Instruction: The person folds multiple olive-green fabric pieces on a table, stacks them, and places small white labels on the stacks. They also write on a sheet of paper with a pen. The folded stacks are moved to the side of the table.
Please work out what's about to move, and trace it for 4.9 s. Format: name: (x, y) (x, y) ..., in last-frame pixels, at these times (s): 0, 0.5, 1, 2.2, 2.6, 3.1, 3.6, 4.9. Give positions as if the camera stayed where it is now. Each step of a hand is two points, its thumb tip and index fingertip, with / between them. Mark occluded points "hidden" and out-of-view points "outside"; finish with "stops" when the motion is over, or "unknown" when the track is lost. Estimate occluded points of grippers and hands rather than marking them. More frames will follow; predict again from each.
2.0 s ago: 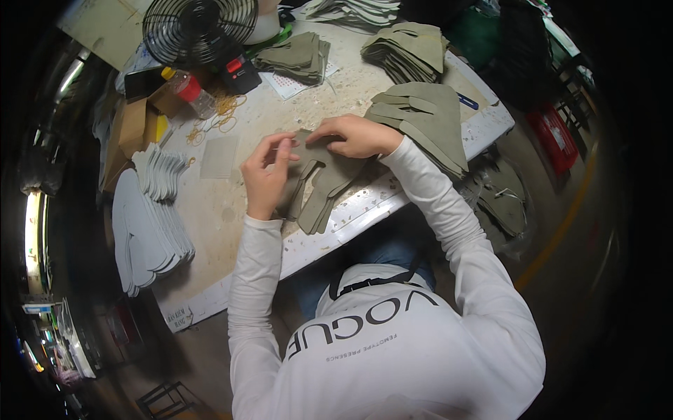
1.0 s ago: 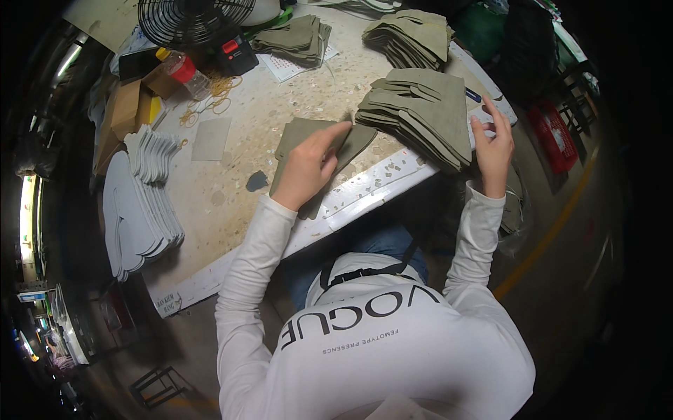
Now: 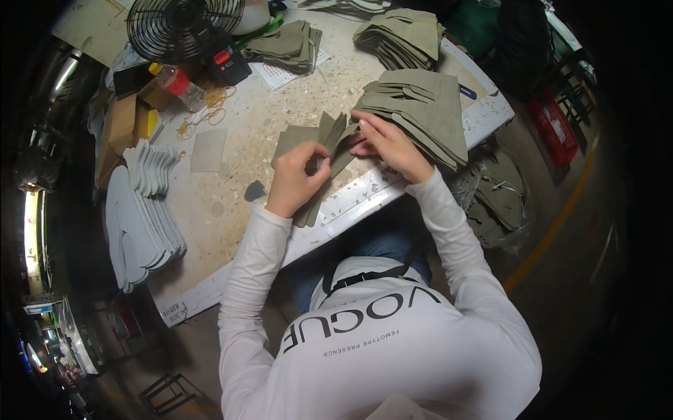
thick stack of olive fabric pieces: (419, 110) (419, 110) (419, 110) (419, 110) (419, 110) (419, 110) (414, 110) (215, 283)
olive fabric pieces: (324, 155) (304, 167) (420, 104) hidden hidden hidden hidden hidden
olive fabric pieces: hidden hidden (321, 162) (304, 176) (301, 176) (431, 100) hidden hidden
left hand: (327, 161)/(324, 148) (255, 133)/(258, 130) (287, 146)/(289, 142) (240, 140)/(243, 137) (236, 141)/(239, 137) (275, 160)/(294, 142) (378, 122)/(406, 137) (200, 313)/(204, 274)
right hand: (360, 127)/(348, 119) (316, 138)/(286, 134) (453, 110)/(451, 84) (315, 160)/(316, 134) (311, 160)/(288, 147) (449, 113)/(448, 86) (448, 101)/(440, 88) (233, 118)/(230, 111)

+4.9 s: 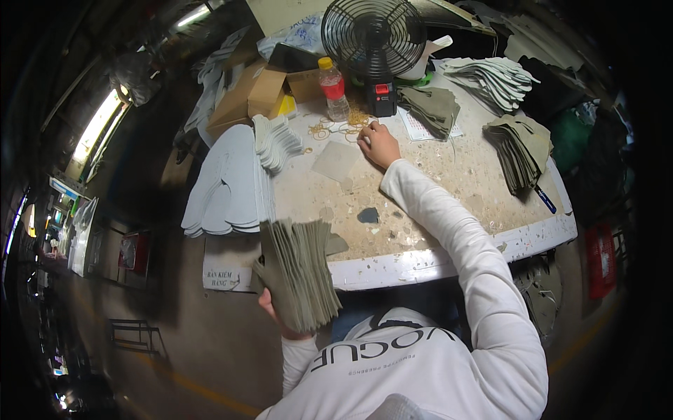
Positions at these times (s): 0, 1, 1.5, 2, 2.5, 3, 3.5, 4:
thick stack of olive fabric pieces: (298, 273) (375, 252) (406, 286) (322, 211) (408, 291) (419, 238) (509, 161) (524, 126)
yellow rubber band: (363, 128) (404, 172) (450, 230) (420, 194) (443, 238) (437, 231) (532, 138) hidden
left hand: (259, 292)/(282, 260) (338, 261)/(378, 242) (381, 270)/(411, 270) (282, 221)/(315, 200) (386, 273)/(407, 271) (397, 250)/(415, 239) (411, 256)/(412, 244) (405, 257)/(408, 250)
right hand: (362, 143)/(362, 137) (446, 237)/(395, 235) (470, 275)/(406, 241) (544, 228)/(505, 193) (475, 284)/(406, 233) (480, 245)/(474, 219) (544, 162)/(522, 155) (550, 120)/(543, 127)

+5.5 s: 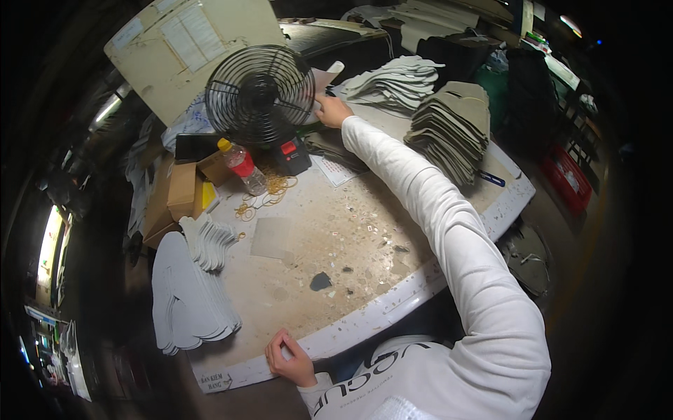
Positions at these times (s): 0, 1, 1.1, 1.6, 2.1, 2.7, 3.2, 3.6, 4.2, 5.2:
white plastic tub: (314, 103) (314, 300) (307, 301) (311, 302) (314, 301) (314, 301) (314, 301) (314, 301) (314, 301) (358, 106)
curled sheet of red-printed stickers: (328, 76) (345, 282) (343, 294) (326, 305) (270, 294) (223, 300) (223, 318) (244, 312) (332, 273) (385, 89)
dark red pen: hidden (333, 290) (320, 320) (304, 308) (275, 319) (242, 353) (246, 370) (254, 373) (306, 312) (286, 227)
small white label: hidden hidden hidden hidden hidden hidden hidden hidden (372, 217) (379, 245)
left hand: (284, 337)/(284, 334) (358, 310)/(311, 269) (359, 321)/(307, 267) (310, 316)/(303, 301) (293, 290)/(237, 281) (237, 317)/(212, 313) (244, 334)/(211, 328) (264, 333)/(235, 329) (322, 302)/(317, 294) (301, 227)/(292, 220)
right hand: (315, 114)/(310, 97) (373, 295)/(362, 288) (372, 302)/(361, 295) (354, 297)/(347, 289) (329, 282)/(323, 282) (321, 290)/(315, 276) (341, 293)/(331, 292) (349, 295)/(339, 289) (376, 230)/(356, 208) (376, 117)/(384, 105)

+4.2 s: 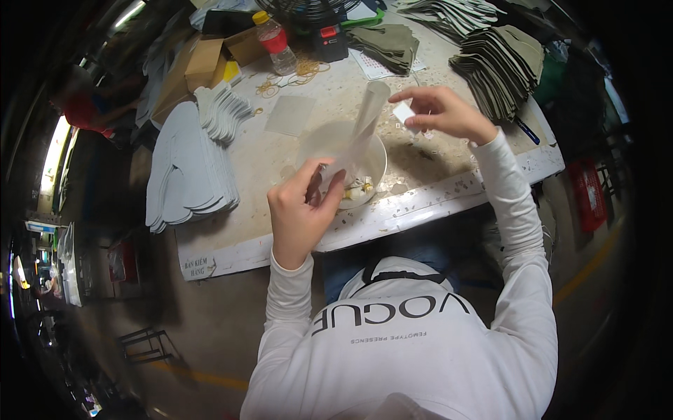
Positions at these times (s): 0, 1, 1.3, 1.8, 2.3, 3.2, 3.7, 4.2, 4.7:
white plastic tub: (345, 165) (411, 13) (372, 0) (375, 17) (359, 9) stops
curled sheet of red-printed stickers: (361, 131) (444, 6) outside (391, 2) outside stops
dark red pen: (316, 187) (313, 93) (301, 132) (307, 133) (403, 156) (395, 86) stops
small white label: (404, 113) (405, 143) (405, 143) (405, 143) (390, 133) (369, 118) hidden hidden hidden
left hand: (335, 180)/(332, 168) (330, 94)/(321, 88) (330, 109)/(314, 132) (336, 117)/(321, 135) (416, 163)/(410, 146) (388, 152)/(376, 123) stops
right hand: (407, 125)/(390, 99) (427, 29)/(438, 22) (377, 10)/(385, 4) (394, 22)/(390, 13) (384, 161)/(362, 136) (355, 98)/(369, 102) (361, 104)/(374, 108) stops

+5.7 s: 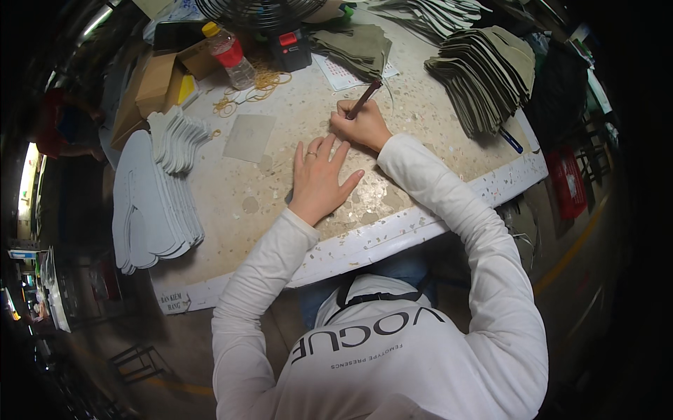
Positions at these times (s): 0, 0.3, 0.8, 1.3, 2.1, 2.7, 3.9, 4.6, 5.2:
dark red pen: (362, 101) (363, 100) (364, 98) (375, 97) (368, 103) (369, 107) (371, 107) (349, 89) (377, 101)
small white label: (338, 138) (338, 138) (339, 136) (340, 134) (335, 131) hidden (338, 133) (344, 134) (449, 56)
right hand: (334, 119)/(343, 124) (335, 117)/(345, 122) (337, 116)/(347, 121) (339, 113)/(349, 120) (339, 120)/(350, 126) (338, 130)/(351, 133) (344, 123)/(353, 127) (347, 111)/(354, 98) (463, 50)/(466, 42)

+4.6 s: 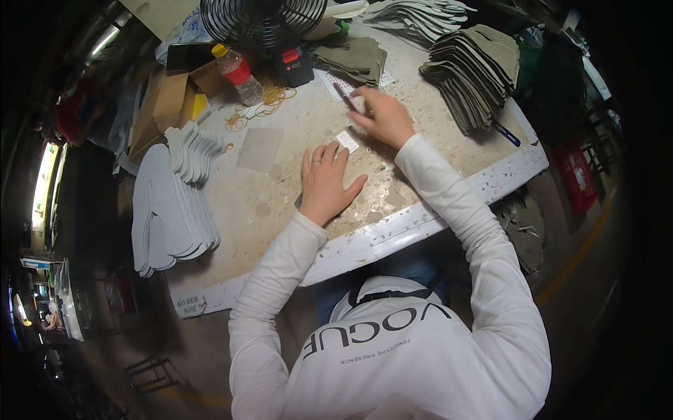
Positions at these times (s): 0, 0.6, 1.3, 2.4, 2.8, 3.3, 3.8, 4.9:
small white label: (347, 142) (433, 59) (504, 43) (509, 57) (510, 55) (504, 53) (506, 47) (506, 47)
left hand: (363, 178)/(346, 150) (359, 180)/(349, 152) (358, 178)/(349, 152) (503, 117)/(504, 77) (501, 113)/(504, 75) (499, 112)/(501, 74) (380, 123)/(377, 109) (327, 158)/(328, 157)
right hand: (349, 120)/(354, 108) (446, 51)/(447, 43) (510, 35)/(509, 34) (509, 51)/(509, 53) (507, 53)/(506, 52) (505, 47)/(506, 51) (490, 114)/(490, 110) (380, 88)/(381, 84)

